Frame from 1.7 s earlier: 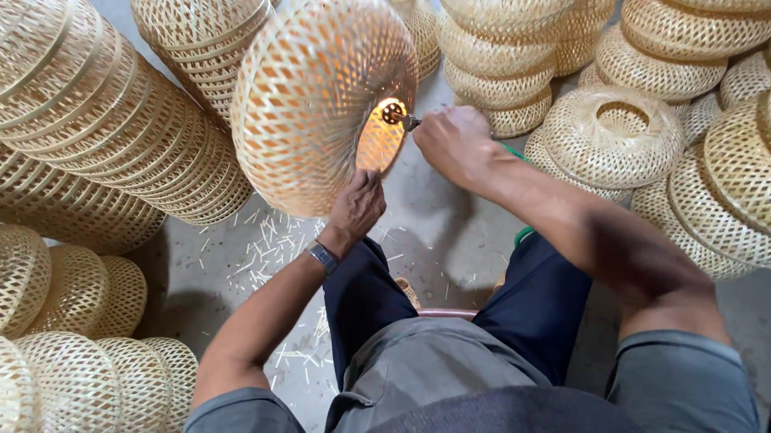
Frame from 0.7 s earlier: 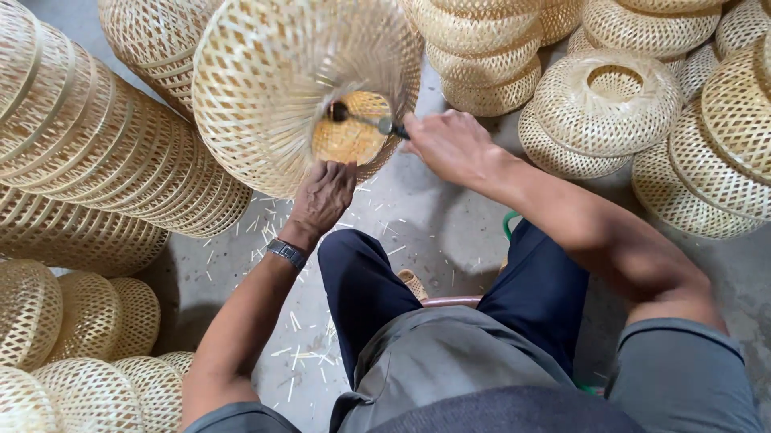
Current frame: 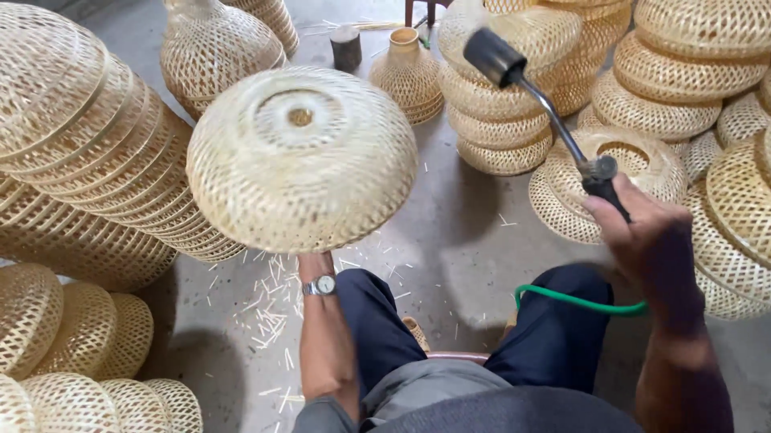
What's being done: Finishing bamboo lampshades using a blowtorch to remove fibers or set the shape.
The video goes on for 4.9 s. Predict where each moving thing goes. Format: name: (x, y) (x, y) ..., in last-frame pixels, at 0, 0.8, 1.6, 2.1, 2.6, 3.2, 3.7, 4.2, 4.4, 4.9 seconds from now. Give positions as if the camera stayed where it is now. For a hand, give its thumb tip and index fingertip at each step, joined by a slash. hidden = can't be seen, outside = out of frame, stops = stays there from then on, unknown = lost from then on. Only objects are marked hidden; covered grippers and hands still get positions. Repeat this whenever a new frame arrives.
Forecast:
round woven bamboo lampshade: (302, 159) (176, 152) (231, 187) (228, 182) (293, 186) (319, 193) (441, 246) (441, 246) (510, 219) (461, 239)
gas blowtorch with green hose: (559, 125) (506, 149) (486, 159) (476, 154) (491, 105) (436, 92) (417, 138) (492, 173) (496, 180) (503, 187)
left hand: (250, 199)/(269, 169) (166, 210)/(169, 177) (198, 219)/(211, 187) (220, 239)/(228, 212) (266, 243)/(277, 217) (244, 231)/(259, 200) (380, 223)/(371, 216) (474, 271)/(466, 246) (500, 274)/(507, 253) (454, 302)/(445, 269)
right hand: (589, 202)/(600, 187) (533, 202)/(546, 181) (512, 206)/(525, 182) (506, 207)/(516, 187) (488, 162)/(489, 170) (439, 146)/(430, 155) (434, 180)/(437, 191) (508, 218)/(499, 229) (512, 224)/(501, 233) (517, 224)/(506, 235)

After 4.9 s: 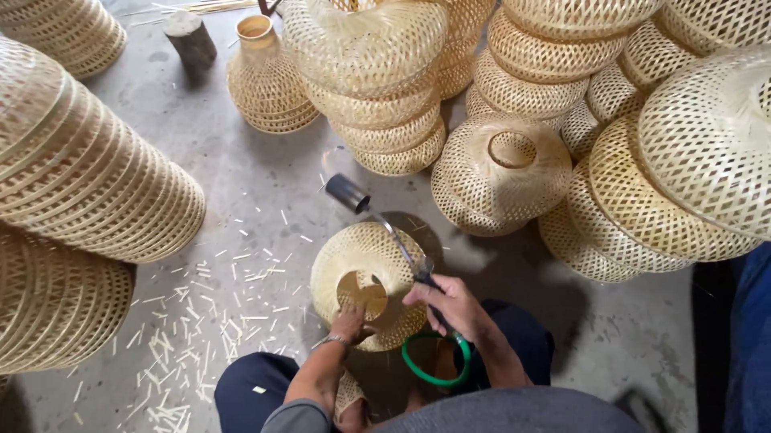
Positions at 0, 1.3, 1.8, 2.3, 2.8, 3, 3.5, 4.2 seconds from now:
round woven bamboo lampshade: (370, 285) outside outside outside outside outside outside outside
gas blowtorch with green hose: (399, 244) (342, 255) (262, 262) (282, 269) (284, 265) (289, 265) (273, 307) (301, 273)
left hand: (379, 334)/(365, 299) (100, 363)/(131, 329) outside/(82, 405) outside outside outside (40, 398)/(16, 398) (28, 427)/outside
right hand: (418, 288)/(409, 299) (369, 306)/(374, 316) (301, 326)/(305, 324) (319, 329)/(314, 314) (324, 325)/(327, 326) (325, 322)/(335, 332) (324, 355)/(321, 356) (345, 331)/(338, 317)

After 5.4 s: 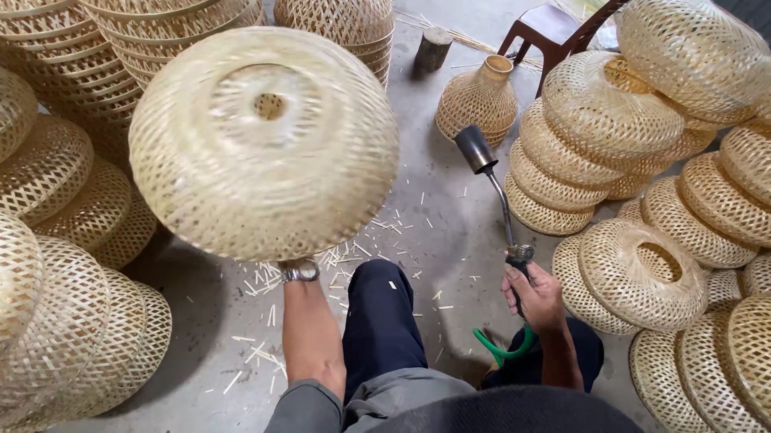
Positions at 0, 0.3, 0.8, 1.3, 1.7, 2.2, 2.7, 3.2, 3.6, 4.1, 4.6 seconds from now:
round woven bamboo lampshade: (264, 142) (286, 131) (282, 125) (286, 152) (283, 179) (294, 164) (321, 147) (339, 158) (378, 167) (395, 198) (363, 156)
gas blowtorch with green hose: (506, 213) (473, 234) (436, 229) (424, 237) (416, 235) (436, 219) (459, 200) (466, 198) (440, 196) (448, 186) (444, 185)
left hand: (262, 181)/(257, 168) (233, 165)/(238, 139) (237, 140)/(258, 133) (248, 157)/(256, 141) (267, 170)/(287, 161) (354, 200)/(343, 186) (348, 212)/(364, 185) (362, 215)/(365, 208) (394, 221)/(398, 212) (421, 223)/(433, 200) (421, 229)/(418, 218)
right hand: (510, 270)/(503, 259) (496, 285)/(493, 292) (462, 284)/(463, 292) (447, 281)/(450, 273) (446, 273)/(448, 260) (468, 254)/(476, 250) (491, 241)/(499, 222) (495, 244)/(503, 217) (457, 239)/(471, 213) (461, 225)/(479, 208) (469, 218)/(475, 212)

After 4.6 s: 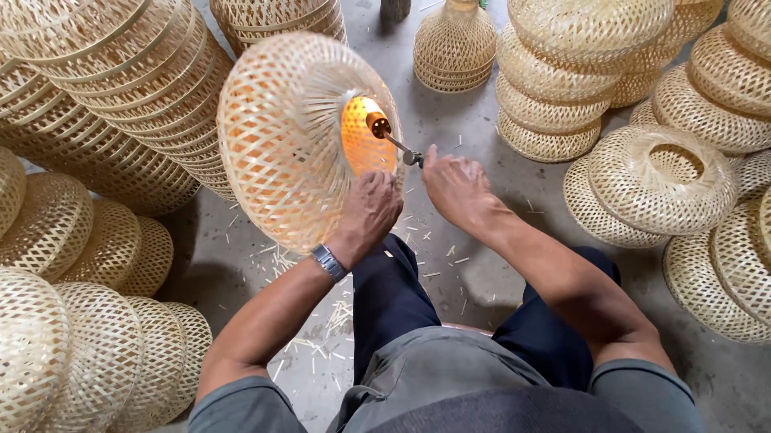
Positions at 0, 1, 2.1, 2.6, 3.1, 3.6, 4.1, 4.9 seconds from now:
round woven bamboo lampshade: (311, 141) (309, 81) (336, 68) (342, 89) (350, 89) (361, 85) (363, 95) (361, 113)
gas blowtorch with green hose: (400, 147) (387, 142) (392, 130) (403, 121) (385, 148) (398, 170) (377, 150) (376, 136)
left hand: (392, 198)/(388, 187) (346, 181)/(344, 168) (350, 174)/(348, 169) (362, 181)/(358, 175) (365, 184)/(360, 180) (359, 190)/(356, 184) (355, 199)/(358, 188) (353, 217)/(357, 205)
right hand: (435, 173)/(440, 165) (416, 170)/(432, 152) (424, 165)/(434, 139) (453, 156)/(449, 141) (416, 178)/(429, 157) (428, 188)/(436, 173) (415, 179)/(413, 165) (402, 175)/(413, 141)

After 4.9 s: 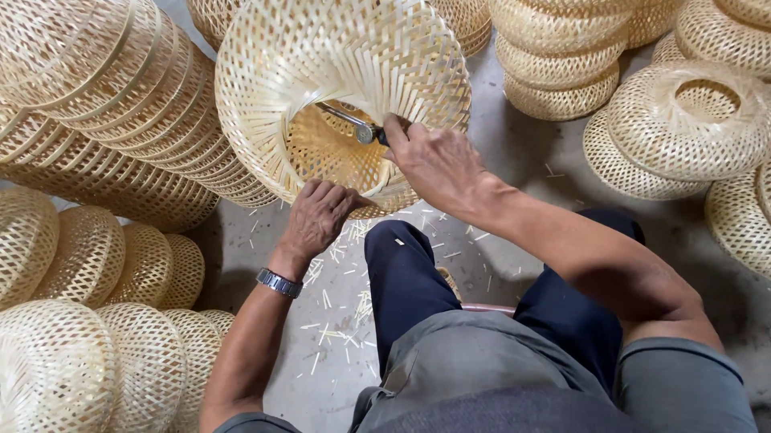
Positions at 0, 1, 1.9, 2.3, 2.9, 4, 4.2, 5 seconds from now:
round woven bamboo lampshade: (343, 102) (346, 159) (307, 139) (300, 108) (319, 92) (362, 107) (356, 113) (312, 99)
gas blowtorch with green hose: (357, 125) (383, 126) (371, 130) (387, 140) (403, 128) (381, 139) (386, 111) (386, 127)
left hand: (351, 210)/(354, 197) (377, 197)/(375, 180) (389, 198)/(381, 195) (371, 195)/(359, 193) (362, 183)/(369, 160) (374, 200)/(398, 178) (376, 199)/(398, 177) (364, 185)/(367, 165)
right hand: (389, 162)/(396, 125) (428, 149)/(426, 137) (402, 150)/(416, 134) (414, 154)/(426, 145) (433, 139)/(443, 132) (411, 157)/(411, 141) (408, 141)/(410, 118) (424, 161)/(426, 134)

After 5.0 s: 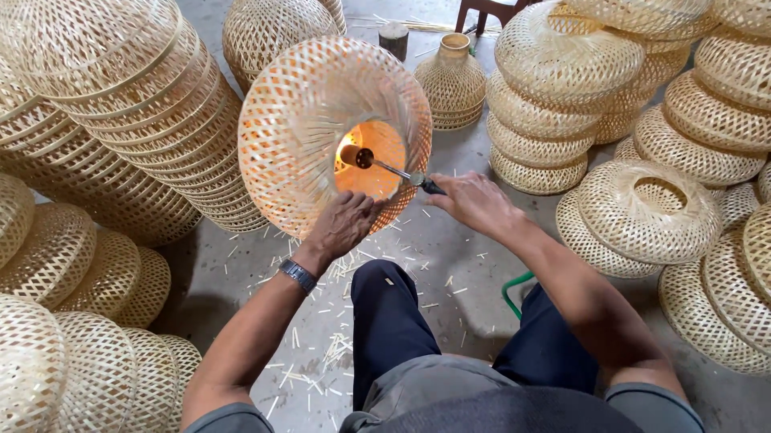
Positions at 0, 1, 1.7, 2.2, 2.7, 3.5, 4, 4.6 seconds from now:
round woven bamboo lampshade: (335, 138) (295, 200) (270, 155) (259, 112) (278, 137) (289, 151) (285, 132) (286, 154)
gas blowtorch with green hose: (399, 172) (407, 234) (423, 214) (432, 240) (431, 241) (441, 230) stops
left hand: (368, 221)/(373, 204) (254, 179)/(269, 166) (226, 175)/(238, 155) (193, 153)/(214, 126) (217, 152)/(234, 142) (233, 157)/(251, 137) (228, 166)/(233, 140) (233, 165)/(246, 145)
right hand: (430, 206)/(433, 183) (440, 268)/(446, 247) (449, 261)/(455, 239) (464, 279)/(467, 256) (464, 282)/(463, 264) (470, 280)/(471, 261) (474, 277)/(476, 260) (467, 276)/(469, 258)

